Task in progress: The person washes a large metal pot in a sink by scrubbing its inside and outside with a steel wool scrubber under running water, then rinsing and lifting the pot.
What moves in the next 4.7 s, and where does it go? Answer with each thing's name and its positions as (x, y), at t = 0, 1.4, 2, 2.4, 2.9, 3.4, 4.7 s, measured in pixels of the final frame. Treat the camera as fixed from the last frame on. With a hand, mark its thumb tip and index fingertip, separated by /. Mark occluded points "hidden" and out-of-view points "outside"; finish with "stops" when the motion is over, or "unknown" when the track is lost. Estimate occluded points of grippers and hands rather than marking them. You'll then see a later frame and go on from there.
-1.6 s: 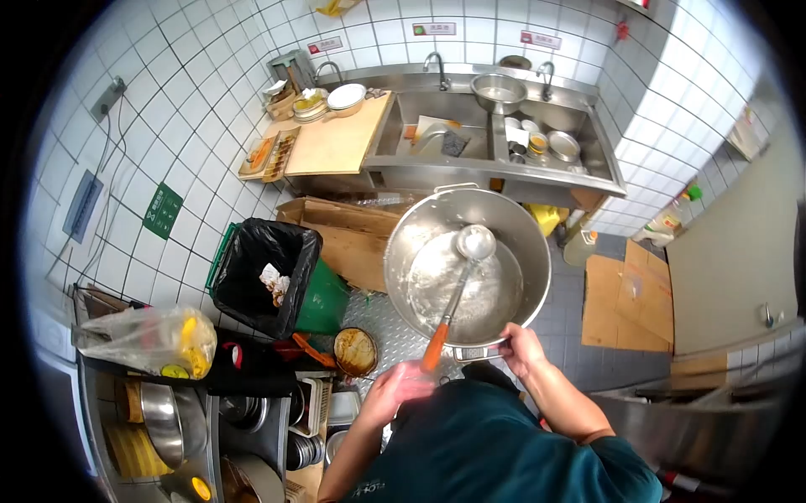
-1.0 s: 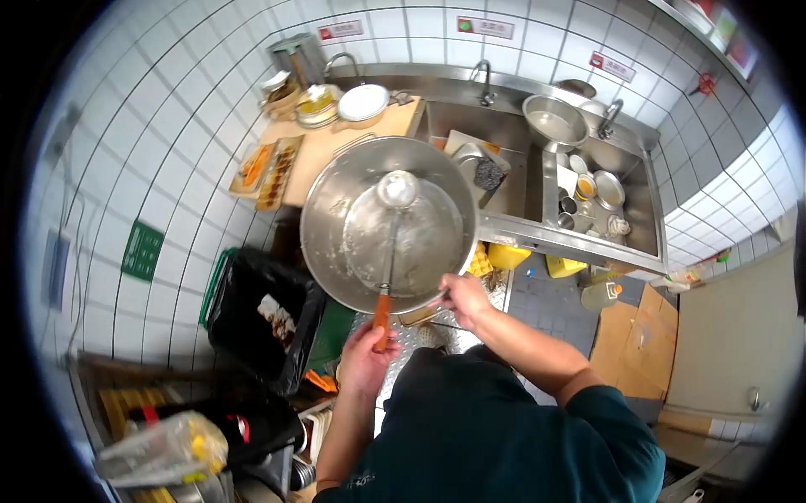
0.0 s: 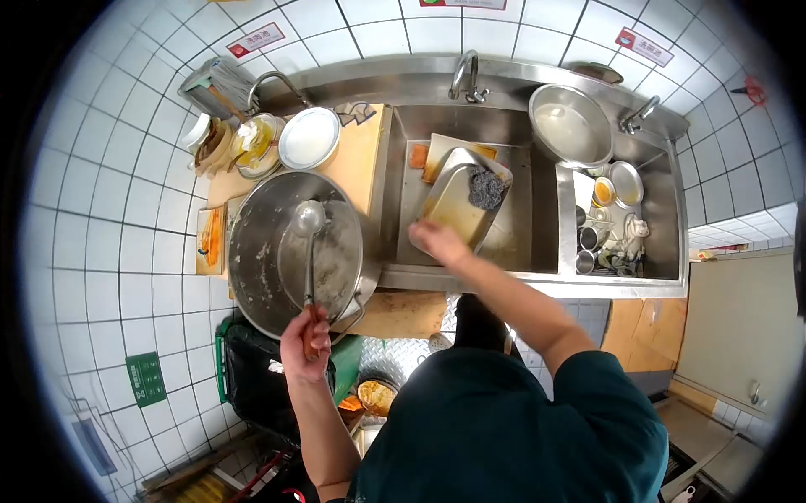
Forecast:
large metal pot: (300, 255) (353, 241) (464, 174) (443, 180) stops
metal ladle with wooden handle: (310, 270) (255, 285) (353, 219) (410, 205) (417, 210) (406, 218) (415, 213)
square plate with blue flower: (447, 150) (447, 150) (460, 151) (469, 153) (481, 154) (475, 148) (481, 134)
left hand: (307, 316)/(316, 309) (330, 392)/(315, 373) (376, 340)/(369, 316) (411, 286)/(409, 272) (422, 261)/(423, 266) (416, 273)/(415, 270) (422, 267)/(421, 262)
right hand: (413, 228)/(418, 227) (428, 262)/(420, 266) (513, 213)/(504, 217) (486, 209)/(484, 211) (492, 153)/(496, 148) (501, 149)/(500, 149) (505, 143)/(505, 143)

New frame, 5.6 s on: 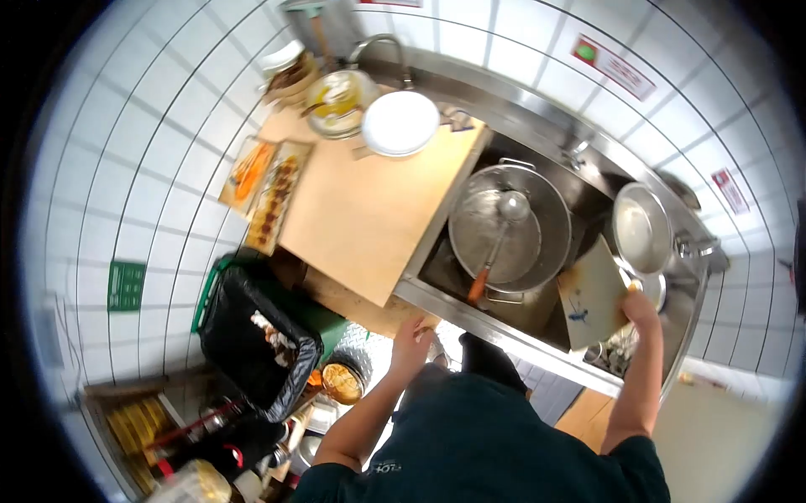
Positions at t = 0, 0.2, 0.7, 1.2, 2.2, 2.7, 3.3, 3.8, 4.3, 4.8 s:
large metal pot: (509, 229) (509, 229) (509, 229) (509, 229) (509, 229) (509, 229) (509, 229) (527, 230) (530, 235) (540, 236)
metal ladle with wooden handle: (496, 246) (496, 246) (496, 246) (496, 246) (496, 246) (496, 246) (496, 246) (530, 245) (549, 257) (547, 258)
square plate with blue flower: (593, 297) (587, 315) (402, 243) (346, 202) stops
left hand: (429, 332)/(421, 317) (388, 357)/(382, 347) (363, 386)/(363, 380) (387, 365)/(388, 359) (423, 343)/(420, 335) (403, 365)/(400, 354) (463, 270)/(451, 259) (514, 262)/(492, 250) (533, 278)/(513, 259) (504, 271)/(503, 267)
right hand: (618, 306)/(621, 307) (624, 323)/(619, 318) (431, 261)/(427, 251) (419, 227)/(419, 216) (543, 320)/(553, 313) (531, 324)/(543, 317) (534, 304)/(543, 302) (561, 283)/(557, 282) (576, 287)/(566, 289) (567, 309)/(563, 314)

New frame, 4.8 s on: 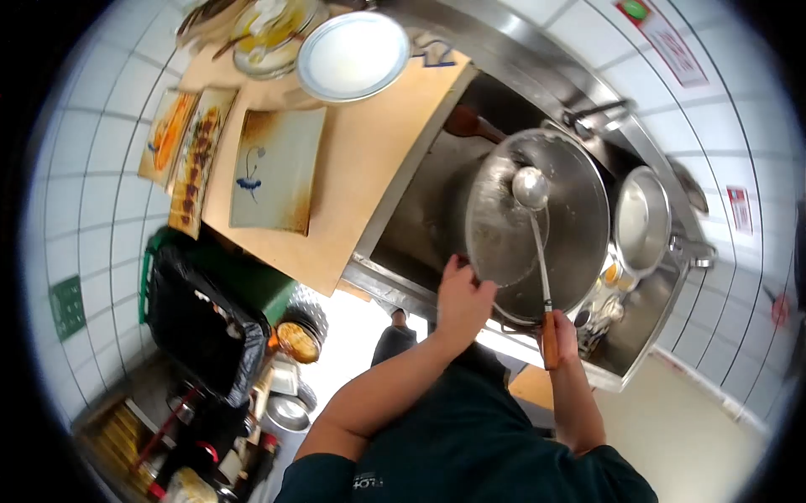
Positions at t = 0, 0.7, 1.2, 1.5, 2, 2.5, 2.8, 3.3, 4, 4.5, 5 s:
large metal pot: (535, 226) (400, 220) (465, 212) (483, 211) (507, 224) (509, 193) (505, 188) (518, 190) stops
metal ladle with wooden handle: (542, 259) (430, 276) (509, 247) (530, 233) (578, 252) (563, 228) (556, 218) (546, 211) (537, 198) (538, 200) (551, 182)
steel wool scrubber: hidden (580, 261) (535, 219) (542, 233) (555, 260) (568, 291) (604, 267) (593, 132) (584, 139) (581, 141) (568, 166)
rectangular metal tray: (437, 245) (437, 245) (437, 245) (532, 167) (534, 174) hidden hidden hidden hidden hidden hidden
left hand: (488, 281)/(486, 271) (339, 339)/(341, 319) (397, 317)/(401, 306) (410, 298)/(414, 293) (441, 293)/(445, 290) (458, 228)/(459, 228) (450, 225)/(434, 219) (512, 262)/(506, 254) (463, 278)/(462, 256) (460, 282)/(463, 259) (487, 261)/(485, 242)
right hand: (552, 309)/(546, 315) (512, 311)/(509, 291) (510, 228)/(543, 229) (504, 198)/(527, 181) (524, 243)/(524, 238) (554, 313)/(565, 302) (589, 293)/(599, 279) (586, 155)/(593, 148) (578, 163)/(588, 153) (576, 165)/(586, 152) (562, 178)/(563, 163)

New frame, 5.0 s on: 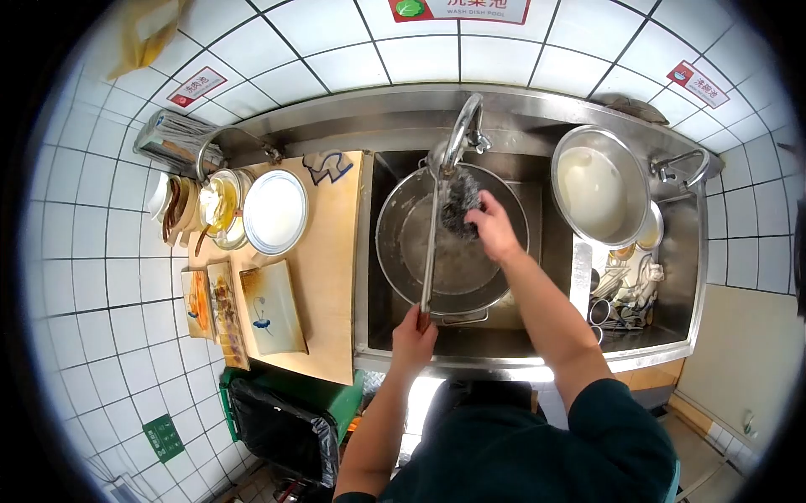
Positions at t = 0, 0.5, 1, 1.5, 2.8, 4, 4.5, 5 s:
metal ladle with wooden handle: (432, 239) (443, 228) (450, 210) (439, 213) (410, 267) (424, 265) (425, 264) (414, 257)
steel wool scrubber: (460, 204) (430, 212) (435, 234) (424, 241) (453, 183) (436, 218) (429, 200) (462, 187)
left hand: (432, 322)/(425, 307) (445, 301)/(438, 288) (451, 290)/(442, 277) (449, 286)/(447, 280) (390, 363)/(392, 356) (411, 352)/(404, 330) (403, 353)/(397, 332) (419, 359)/(432, 349)
right hand: (467, 214)/(463, 199) (439, 206)/(437, 202) (439, 216)/(431, 222) (438, 214)/(424, 223) (451, 189)/(450, 173) (450, 219)/(435, 205) (438, 199)/(431, 183) (466, 183)/(459, 169)

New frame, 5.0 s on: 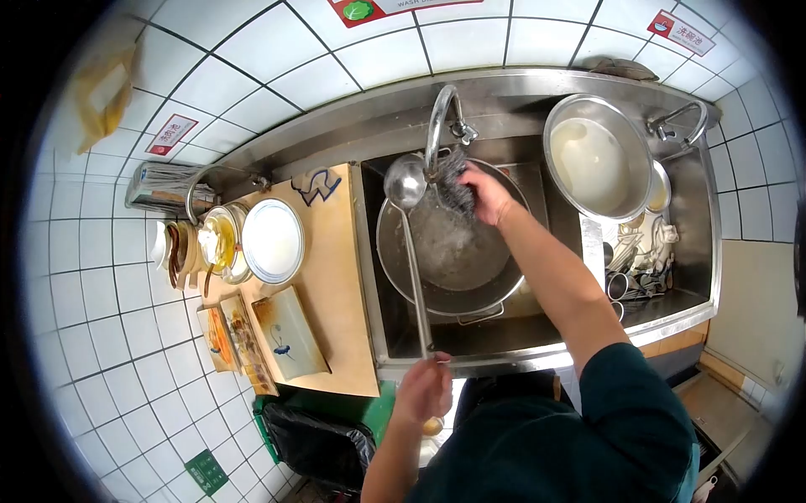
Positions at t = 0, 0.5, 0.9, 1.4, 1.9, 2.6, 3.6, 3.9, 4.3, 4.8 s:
metal ladle with wooden handle: (414, 267) (421, 274) (418, 273) (424, 267) (429, 283) (412, 265) (333, 240) stops
steel wool scrubber: (453, 184) (445, 176) (417, 192) (444, 202) (429, 198) (428, 202) (441, 173) (401, 254) (398, 264) (439, 284)
left hand: (434, 369)/(447, 356) (408, 354)/(425, 372) (422, 369)/(415, 378) (433, 361)/(432, 365) (425, 374)/(417, 378) (424, 357)/(422, 359) (426, 298)/(395, 287) (422, 300)/(393, 285) (414, 293)/(389, 274) (411, 291)/(413, 289)
right hand: (456, 179)/(447, 165) (440, 195)/(440, 171) (428, 185)/(418, 176) (447, 180)/(432, 188) (439, 192)/(419, 182) (425, 206)/(414, 189) (443, 169)/(435, 166) (405, 227)/(403, 227) (402, 251)/(406, 249) (445, 282)/(447, 276)

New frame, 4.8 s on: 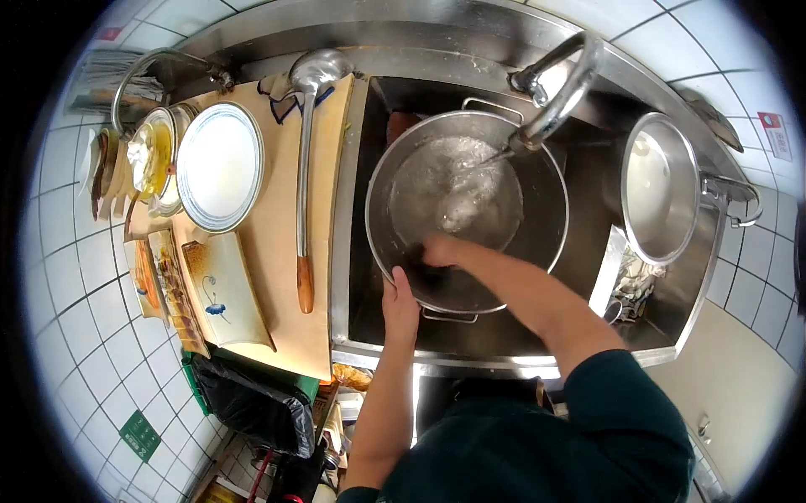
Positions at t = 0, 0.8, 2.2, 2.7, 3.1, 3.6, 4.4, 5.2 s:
large metal pot: (467, 211) (477, 217) (496, 218) (491, 226) (494, 238) (479, 227) stops
steel wool scrubber: (422, 254) (402, 196) (420, 203) (517, 151) (393, 154) (438, 143) (494, 132) (504, 162)
left hand: (398, 269)/(395, 262) (396, 265)/(396, 256) (416, 262)/(403, 250) (418, 278)/(407, 266) (425, 289)/(416, 275) (396, 266)/(392, 257) (398, 269)/(390, 257) (409, 292)/(377, 259)
right hand: (431, 254)/(432, 245) (419, 182)/(414, 184) (435, 160)/(429, 165) (516, 145)/(503, 139) (405, 175)/(410, 142) (507, 167)/(509, 146) (482, 143)/(487, 137) (501, 161)/(498, 161)

